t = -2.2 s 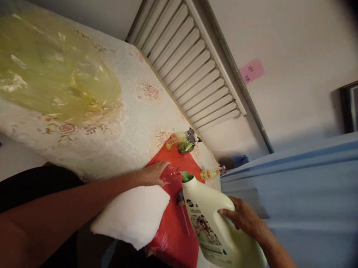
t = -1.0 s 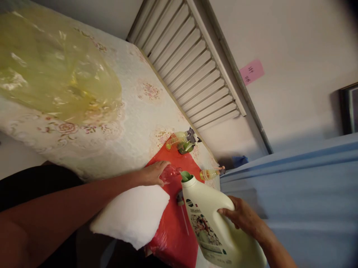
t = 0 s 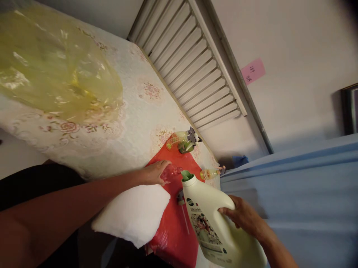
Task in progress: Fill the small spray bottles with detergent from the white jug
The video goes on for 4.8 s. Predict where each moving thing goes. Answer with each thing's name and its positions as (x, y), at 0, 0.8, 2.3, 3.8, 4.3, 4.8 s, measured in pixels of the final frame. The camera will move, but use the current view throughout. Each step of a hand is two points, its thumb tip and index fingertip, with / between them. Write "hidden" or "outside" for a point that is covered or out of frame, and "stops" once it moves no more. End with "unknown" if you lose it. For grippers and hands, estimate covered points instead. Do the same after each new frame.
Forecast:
white detergent jug: (216, 223) (215, 223) (213, 195) (202, 161) stops
right hand: (218, 208)/(219, 208) (218, 208)/(220, 209) (225, 201)/(223, 195) (200, 183)/(201, 181) (179, 188)/(181, 182) (188, 199)/(188, 197)

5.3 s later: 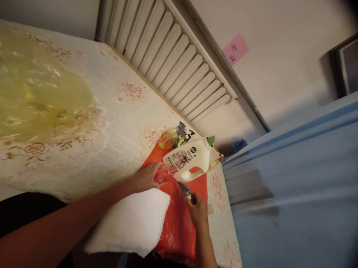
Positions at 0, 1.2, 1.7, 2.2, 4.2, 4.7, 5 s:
grey trigger sprayer head: (185, 191) (184, 160) (178, 165) hidden (179, 167) stops
right hand: (186, 196)/(186, 194) (179, 168)/(181, 163) (174, 171)/(175, 166) unknown

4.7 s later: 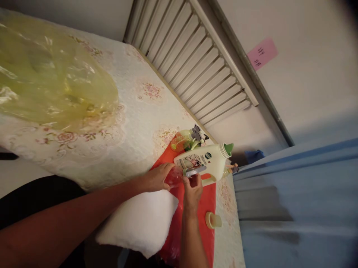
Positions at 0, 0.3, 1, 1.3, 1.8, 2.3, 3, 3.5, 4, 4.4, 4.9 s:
pink spray bottle: (175, 176) (174, 177) (175, 177) (174, 177) (174, 177) (175, 176) (183, 184) (200, 213) (204, 227) (220, 221) (226, 197)
grey trigger sprayer head: (193, 171) (193, 172) (193, 171) (193, 172) (193, 172) (194, 171) (210, 183) (227, 212) (222, 224) (240, 217) (241, 193)
left hand: (170, 187)/(177, 169) (170, 187)/(177, 168) (169, 187)/(177, 169) (170, 187)/(178, 169) (170, 187)/(177, 169) (172, 185)/(178, 167) (169, 188)/(177, 164) (167, 182)/(175, 175) (168, 184)/(169, 185) (165, 183)/(165, 183) (164, 182)/(165, 181)
right hand: (184, 176)/(188, 172) (184, 174)/(187, 173) (185, 175)/(187, 172) (183, 173)/(188, 174) (182, 174)/(187, 173) (170, 177)/(180, 172) (183, 183)/(194, 179) (202, 215)/(211, 207) (205, 233)/(211, 221) (223, 227)/(227, 215) (229, 198)/(231, 190)

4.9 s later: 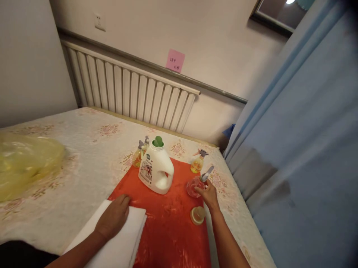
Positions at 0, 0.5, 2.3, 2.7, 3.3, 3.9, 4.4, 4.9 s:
pink spray bottle: (195, 187) (194, 186) (192, 186) (195, 181) (199, 176) stops
grey trigger sprayer head: (207, 175) (204, 174) (200, 174) (204, 169) (208, 163) (207, 165) stops
right hand: (196, 186)/(199, 178) (196, 186)/(197, 178) (189, 183)/(195, 179) unknown

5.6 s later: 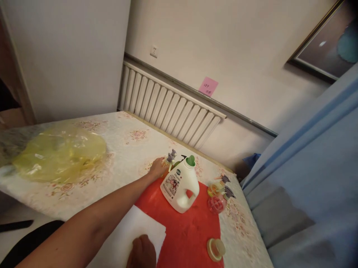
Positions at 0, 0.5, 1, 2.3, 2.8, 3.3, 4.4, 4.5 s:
yellow spray bottle: (165, 168) (161, 170) (157, 176) hidden (156, 204) (160, 205) stops
grey sprayer head with yellow trigger: (170, 158) (166, 158) (160, 158) hidden (165, 196) (171, 198) (168, 195) (173, 197)
left hand: (167, 166)/(166, 159) (165, 162)/(165, 161) (160, 162)/(159, 161) unknown
right hand: (137, 255)/(131, 247) (136, 255)/(132, 245) (139, 253)/(132, 250) (138, 253)/(133, 248) (139, 253)/(133, 246) (139, 252)/(133, 241) (172, 196)/(173, 185) (168, 202)/(174, 198)

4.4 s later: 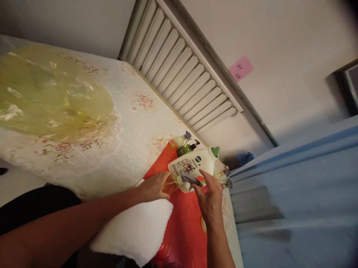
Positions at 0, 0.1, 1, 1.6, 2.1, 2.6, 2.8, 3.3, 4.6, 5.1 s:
white detergent jug: (195, 165) (195, 165) (195, 165) (195, 165) (195, 165) (195, 165) (195, 165) (193, 167) (219, 220) (221, 235)
grey sprayer head with yellow trigger: (190, 180) (190, 181) (202, 174) (237, 188) (207, 204) (192, 206) stops
right hand: (196, 183)/(198, 172) (193, 188)/(196, 185) (194, 178)/(195, 171) (228, 194)/(231, 190) (206, 210)/(206, 212) (197, 213)/(199, 214) (203, 205)/(204, 203) (198, 177)/(199, 176) (234, 215)/(235, 222) (239, 228)/(230, 209)

